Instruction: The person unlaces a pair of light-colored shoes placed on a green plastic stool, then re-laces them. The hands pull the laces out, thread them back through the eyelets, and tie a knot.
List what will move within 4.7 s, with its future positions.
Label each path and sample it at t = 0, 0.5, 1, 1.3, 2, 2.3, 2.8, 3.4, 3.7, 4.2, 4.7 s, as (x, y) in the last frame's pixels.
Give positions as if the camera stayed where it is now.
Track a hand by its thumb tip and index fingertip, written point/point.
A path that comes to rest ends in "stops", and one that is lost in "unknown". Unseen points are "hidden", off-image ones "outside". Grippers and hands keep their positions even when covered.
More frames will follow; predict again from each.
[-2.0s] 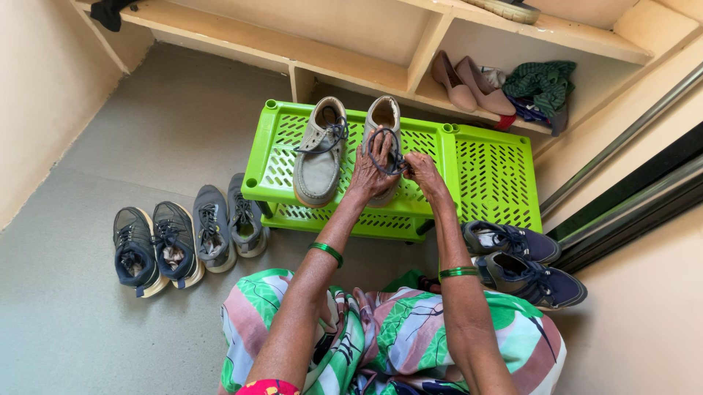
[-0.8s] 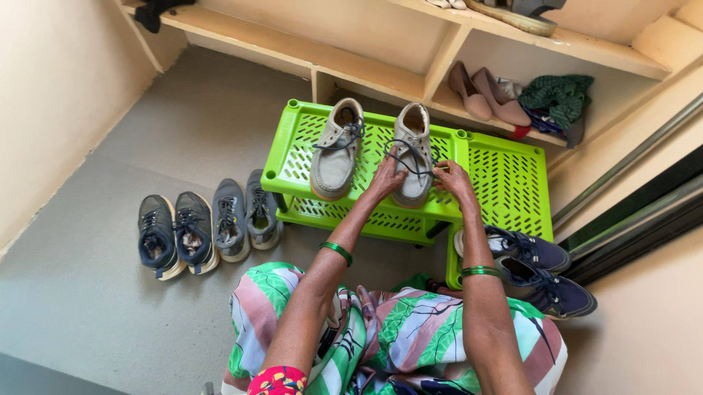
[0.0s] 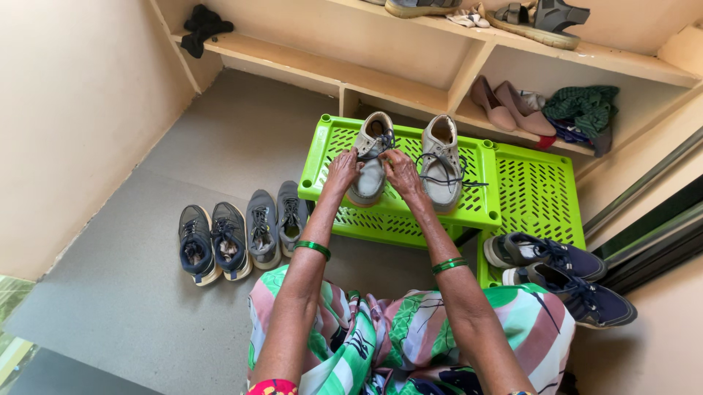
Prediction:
dark shoelace: (380, 147) (381, 148) (387, 151) (389, 154) (395, 144) (397, 145) (395, 146) (395, 149) (392, 148) (402, 134) (413, 155)
left hand: (364, 165)/(354, 151) (359, 153)/(359, 149) (389, 128)/(385, 131) (393, 137)/(391, 136) (369, 157)/(379, 154) (374, 158)/(380, 153) (373, 160)/(380, 151) (376, 156)/(378, 154) stops
right hand: (386, 163)/(383, 158) (390, 165)/(384, 161) (390, 157)/(380, 160) (381, 179)/(383, 183) (398, 156)/(400, 154) (395, 154)/(396, 152) (391, 157)/(392, 153) (391, 161)/(394, 159) (403, 153)/(407, 152) (421, 133)/(423, 132) (417, 158)/(416, 155)

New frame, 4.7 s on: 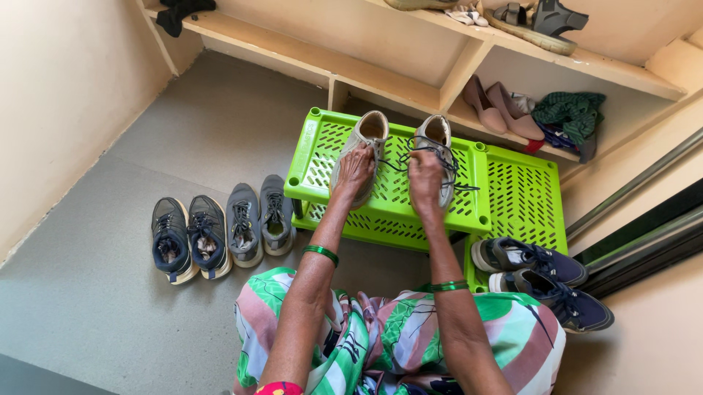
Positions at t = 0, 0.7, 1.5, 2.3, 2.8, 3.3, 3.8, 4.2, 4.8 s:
left hand: (369, 158)/(370, 157) (372, 157)/(372, 155) (383, 141)/(379, 138) (355, 152)/(357, 156) (351, 158)/(351, 156) (365, 167)/(354, 160) (355, 162)/(354, 156) stops
right hand: (413, 161)/(413, 158) (377, 162)/(384, 165) (385, 148)/(388, 139) (373, 161)/(374, 158) (363, 161)/(364, 161) (374, 164)/(376, 165) (366, 158)/(367, 158) stops

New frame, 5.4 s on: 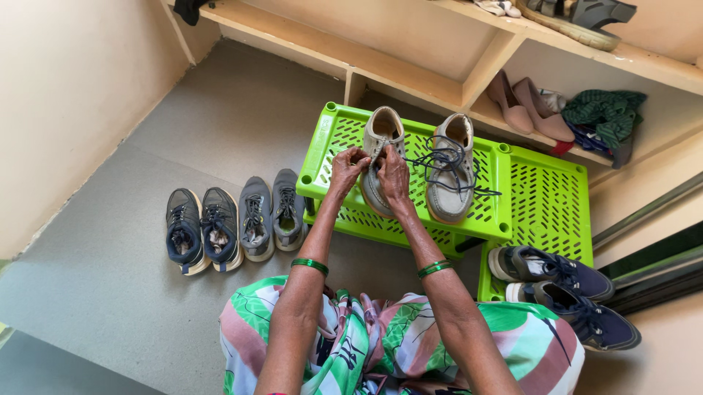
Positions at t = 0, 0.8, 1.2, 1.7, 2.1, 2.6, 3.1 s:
dark shoelace: (416, 161) (371, 162) (367, 162) (379, 160) (390, 161) (387, 164) (363, 158)
left hand: (369, 160)/(368, 158) (289, 117)/(289, 122) (254, 128)/(250, 121) (368, 161)/(359, 156) (365, 163)/(361, 162) (352, 151)/(352, 153) (296, 116)/(301, 119)
right hand: (381, 157)/(382, 153) (377, 181)/(383, 180) (378, 181)/(383, 178) (392, 175)/(393, 171) (431, 164)/(433, 162) (500, 154)/(509, 146) (389, 182)/(399, 181)

